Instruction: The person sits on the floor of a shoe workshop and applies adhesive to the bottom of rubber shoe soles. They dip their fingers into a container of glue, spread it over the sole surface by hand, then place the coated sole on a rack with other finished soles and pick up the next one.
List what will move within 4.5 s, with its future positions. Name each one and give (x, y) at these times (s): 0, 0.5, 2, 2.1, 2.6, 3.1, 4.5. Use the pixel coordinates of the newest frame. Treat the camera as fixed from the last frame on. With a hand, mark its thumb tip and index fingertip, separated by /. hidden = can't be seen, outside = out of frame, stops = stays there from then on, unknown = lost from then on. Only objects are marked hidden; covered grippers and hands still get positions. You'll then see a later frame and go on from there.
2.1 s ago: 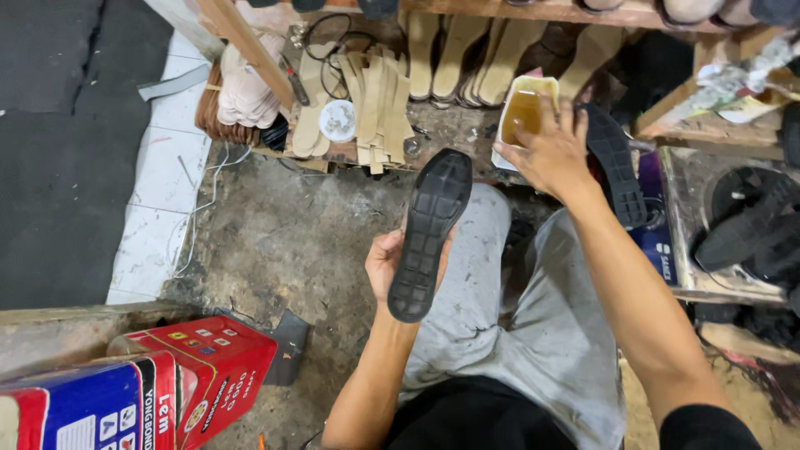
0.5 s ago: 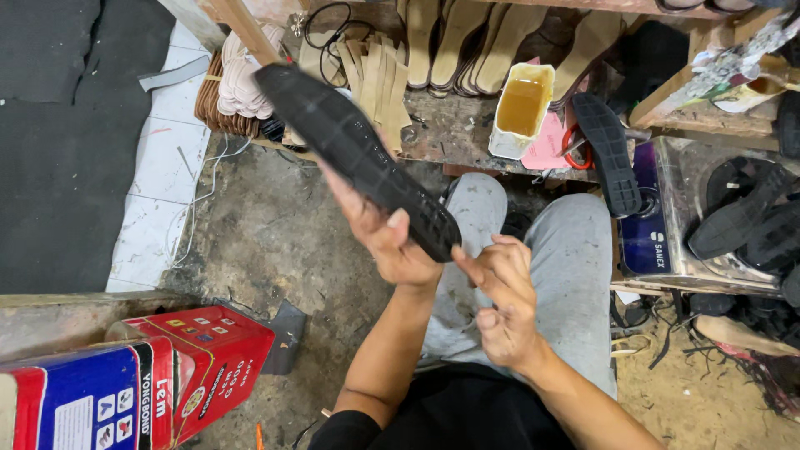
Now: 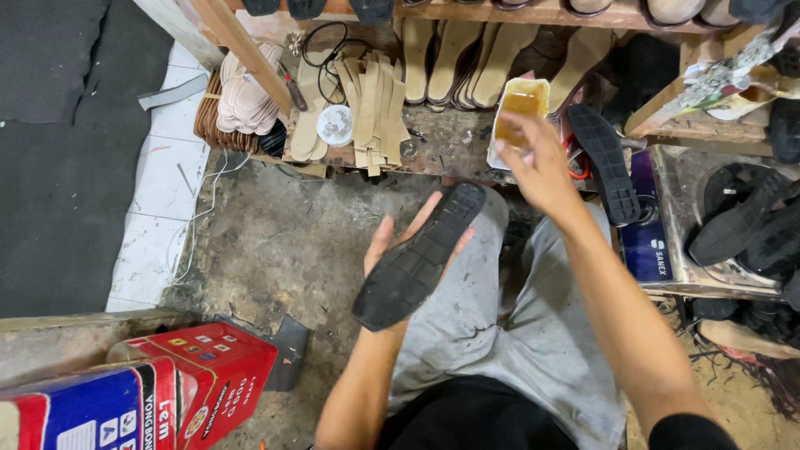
black rubber shoe sole: (419, 256) (421, 270) (418, 228) (429, 225) (458, 218) (450, 218) (729, 175)
left hand: (383, 214)/(439, 192) (376, 228)/(437, 198) (372, 235)/(418, 174) (382, 236)/(432, 174) (405, 210)/(464, 164) (402, 202)/(458, 167) (456, 257)/(462, 236)
right hand: (502, 152)/(512, 112) (546, 194)/(507, 183) (513, 154)/(512, 171) (554, 192)/(500, 180) (564, 261)/(502, 222) (463, 342)/(434, 298) (690, 183)/(766, 157)

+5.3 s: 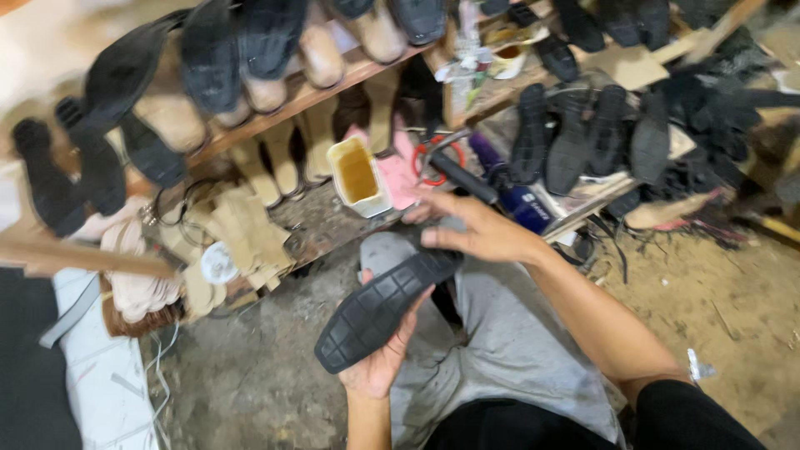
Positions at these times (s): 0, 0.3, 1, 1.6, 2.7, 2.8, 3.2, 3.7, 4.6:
black rubber shoe sole: (385, 306) (345, 328) (353, 273) (328, 257) (346, 339) (343, 341) (364, 336) (352, 329) (333, 299)
left hand: (345, 303)/(370, 276) (299, 346)/(310, 313) (287, 311)/(310, 249) (269, 303)/(277, 243) (306, 371)/(325, 305) (304, 374)/(325, 307) (321, 372)/(333, 308) (310, 357)/(321, 307) (295, 355)/(293, 289)
right hand: (428, 239)/(411, 187) (375, 202)/(372, 169) (411, 268)/(352, 268) (407, 349)/(359, 312) (352, 196)/(358, 176) (353, 198)/(363, 178) (407, 256)/(343, 259) (407, 346)/(358, 318) (353, 201)/(369, 187)

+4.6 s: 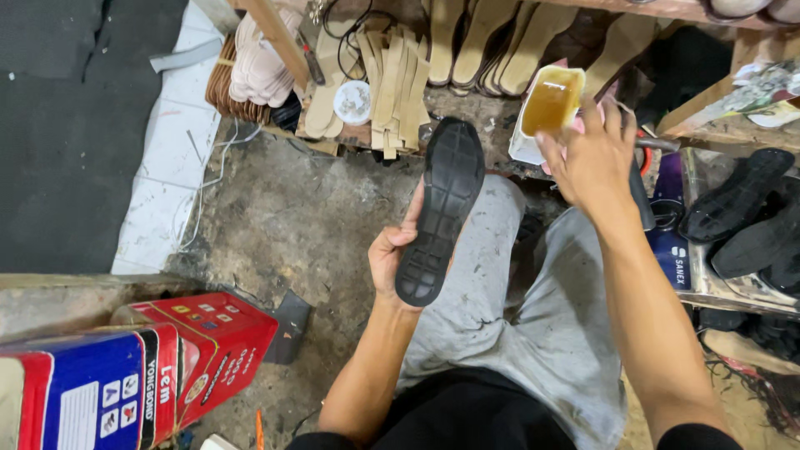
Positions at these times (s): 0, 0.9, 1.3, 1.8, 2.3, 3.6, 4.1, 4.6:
black rubber shoe sole: (441, 210) (482, 170) (424, 160) (434, 247) (424, 263) (435, 235) (464, 225) (468, 218)
left hand: (403, 234)/(433, 177) (440, 217)/(468, 134) (432, 217)/(402, 126) (399, 189)/(445, 163) (367, 207)/(448, 176) (402, 207)/(446, 180) (417, 216)/(474, 169) (424, 197)/(486, 158)
right hand: (536, 139)/(555, 135) (526, 340)/(483, 278) (513, 333)/(490, 261) (557, 185)/(545, 145) (542, 149)/(552, 142) (532, 125)/(550, 109) (557, 244)/(506, 199) (538, 310)/(483, 262)

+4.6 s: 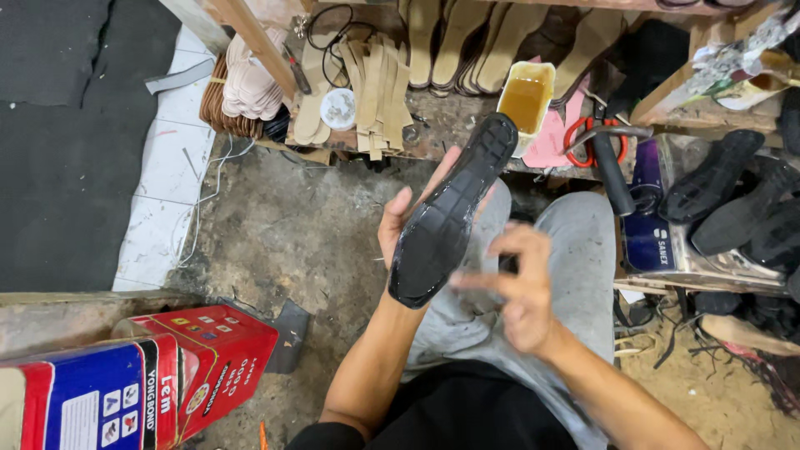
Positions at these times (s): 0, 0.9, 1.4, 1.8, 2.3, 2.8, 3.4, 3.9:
black rubber shoe sole: (451, 211) (483, 209) (448, 226) (446, 227) (474, 237) (546, 285) (662, 159) (662, 159)
left hand: (404, 191)/(462, 151) (422, 183)/(493, 166) (401, 191)/(462, 171) (398, 194)/(456, 174) (437, 203)/(494, 188) (495, 236)/(510, 218) (452, 231)/(460, 214) (475, 223)/(476, 187)
right hand: (515, 288)/(464, 249) (474, 250)/(479, 206) (530, 133)/(540, 111) (549, 130)/(525, 141) (471, 277)/(483, 225) (582, 288)/(612, 251) (647, 182)/(726, 169) (593, 347)/(629, 332)

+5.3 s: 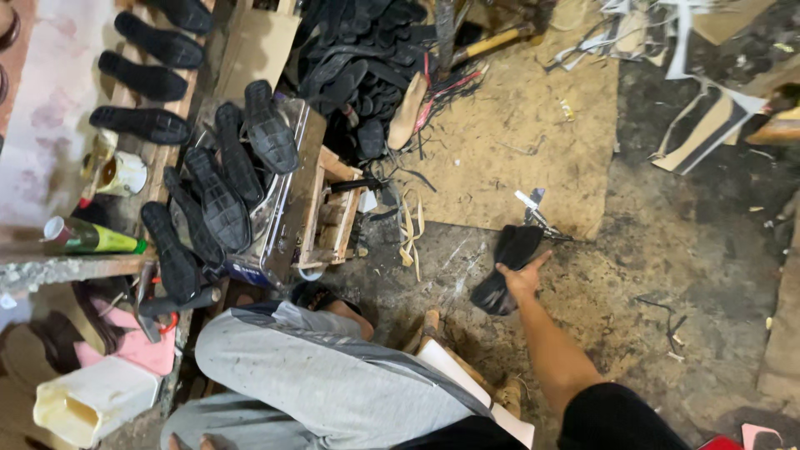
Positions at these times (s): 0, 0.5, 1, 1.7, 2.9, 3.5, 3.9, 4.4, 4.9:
stack of black rubber soles: (508, 269) (351, 294) outside outside outside stops
right hand: (490, 256)/(562, 239) (347, 307)/(396, 207) (204, 444)/(184, 368) (269, 369)/(230, 341) (147, 399)/(91, 372) (121, 413)/(105, 380) (101, 425)/(97, 400) outside outside

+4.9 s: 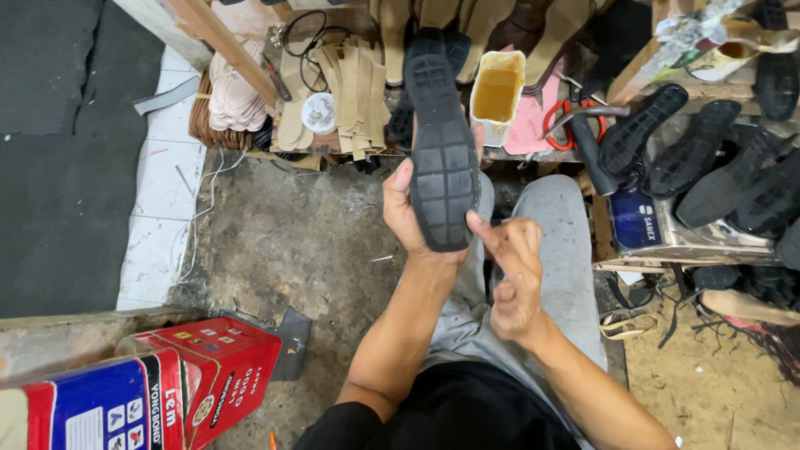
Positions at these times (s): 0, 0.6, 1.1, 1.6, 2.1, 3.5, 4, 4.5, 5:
black square-toed rubber sole: (441, 153) (418, 213) (407, 230) (426, 233) (428, 230) (457, 177) (421, 146) (341, 190) (389, 246)
left hand: (402, 163)/(424, 104) (371, 175)/(403, 141) (369, 225)/(415, 168) (385, 231)/(432, 180) (384, 230)/(426, 197) (402, 212)/(434, 143) (391, 185)/(401, 105) (347, 228)/(300, 163) (352, 206)/(408, 173)
right hand: (507, 289)/(475, 218) (502, 187)/(524, 130) (486, 128)/(501, 123) (551, 223)/(483, 185) (473, 274)/(457, 213) (512, 269)/(457, 225) (480, 295)/(452, 235) (468, 245)/(474, 173) (480, 116)/(495, 102)

